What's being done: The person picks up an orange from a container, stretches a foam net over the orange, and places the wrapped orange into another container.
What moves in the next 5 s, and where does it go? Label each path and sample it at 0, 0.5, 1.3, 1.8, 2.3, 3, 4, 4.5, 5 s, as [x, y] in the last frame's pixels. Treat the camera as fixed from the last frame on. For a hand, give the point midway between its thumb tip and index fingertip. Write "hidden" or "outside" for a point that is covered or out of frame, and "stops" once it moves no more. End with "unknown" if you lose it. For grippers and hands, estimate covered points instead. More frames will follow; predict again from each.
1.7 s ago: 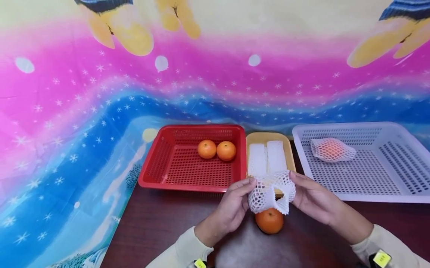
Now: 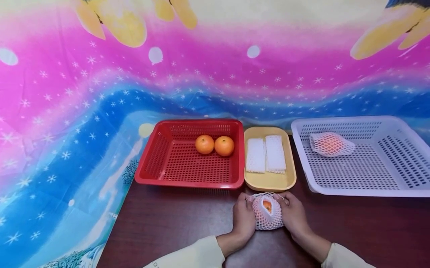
orange: [267, 211] [270, 215] [272, 211] [274, 202] [271, 202] [271, 193] [273, 196] [329, 167] [339, 162]
white foam net: [267, 211] [269, 214] [271, 211] [273, 202] [271, 201] [270, 194] [273, 196] [327, 166] [337, 162]
left hand: [255, 201] [257, 203] [257, 199] [264, 194] [273, 201] [266, 185] [271, 187] [300, 188] [334, 189]
right hand: [278, 197] [280, 195] [278, 194] [280, 193] [279, 193] [285, 187] [280, 193] [328, 169] [344, 163]

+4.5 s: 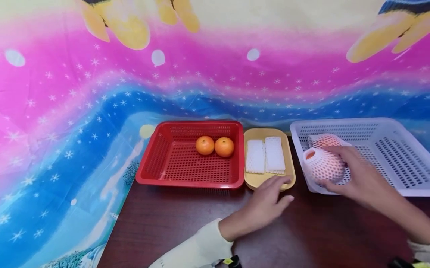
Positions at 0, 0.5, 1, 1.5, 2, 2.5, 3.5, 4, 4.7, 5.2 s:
orange: [326, 166] [336, 162] [337, 165] [331, 167] [330, 167] [330, 166] [335, 169] stops
white foam net: [325, 165] [334, 162] [335, 165] [329, 167] [328, 167] [328, 166] [335, 169] stops
orange: [224, 147] [224, 147] [224, 147] [224, 147] [224, 147] [224, 147] [220, 148] [220, 148] [224, 144] [240, 151]
left hand: [298, 187] [331, 188] [333, 188] [333, 187] [334, 188] [333, 191] [178, 180] [175, 179] [176, 180] [209, 173]
right hand: [325, 169] [342, 163] [344, 166] [337, 167] [337, 166] [337, 164] [223, 145] [222, 146] [224, 145] [241, 153]

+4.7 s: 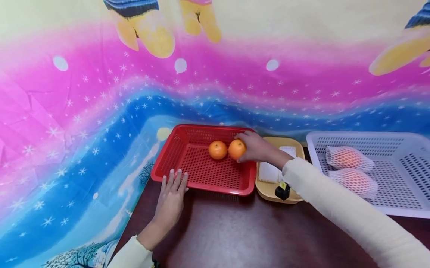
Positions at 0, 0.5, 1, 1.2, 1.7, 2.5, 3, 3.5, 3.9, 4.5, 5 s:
orange: [237, 150] [254, 158] [279, 201] [285, 212] [284, 224] stops
white foam net: [288, 153] [288, 153] [288, 153] [288, 153] [288, 153] [288, 153] [288, 153] [287, 161] stops
left hand: [189, 182] [222, 177] [278, 199] [285, 211] [286, 223] stops
right hand: [237, 150] [254, 159] [279, 204] [286, 216] [284, 226] [283, 225] [288, 193] unknown

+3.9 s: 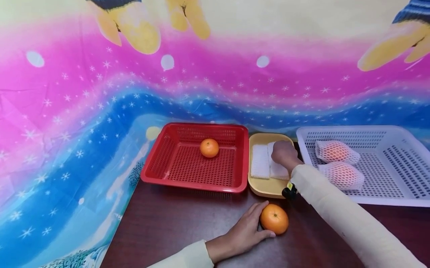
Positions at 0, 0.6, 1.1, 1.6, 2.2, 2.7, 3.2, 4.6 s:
white foam net: [277, 162] [278, 161] [278, 159] [277, 152] [278, 170] [290, 187] [294, 197] [289, 197]
left hand: [275, 217] [276, 217] [276, 217] [276, 218] [275, 218] [274, 210] [273, 191] [277, 188]
right hand: [281, 156] [282, 151] [283, 150] [281, 147] [280, 162] [285, 178] [286, 187] [280, 196]

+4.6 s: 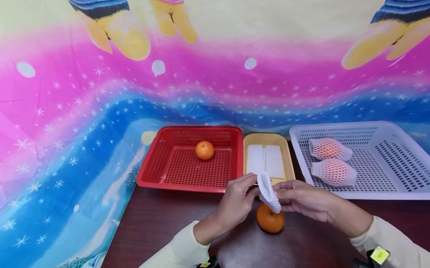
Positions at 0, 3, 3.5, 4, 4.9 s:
white foam net: [269, 192] [275, 190] [270, 182] [268, 207] [271, 215]
left hand: [268, 187] [262, 176] [251, 164] [255, 194] [257, 204]

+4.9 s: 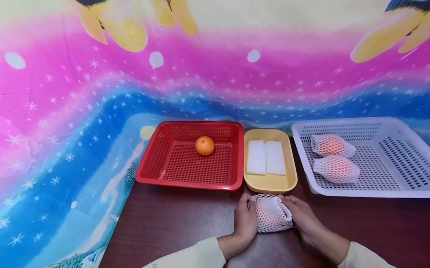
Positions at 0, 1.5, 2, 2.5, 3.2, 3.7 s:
orange: [271, 214] [272, 214] [272, 209] [267, 212] [284, 199] [285, 196]
white foam net: [272, 213] [272, 213] [271, 208] [265, 211] [282, 200] [284, 197]
left hand: [257, 201] [261, 202] [263, 197] [263, 202] [269, 189] [281, 189]
right hand: [282, 202] [277, 199] [279, 198] [279, 208] [285, 198] [289, 194]

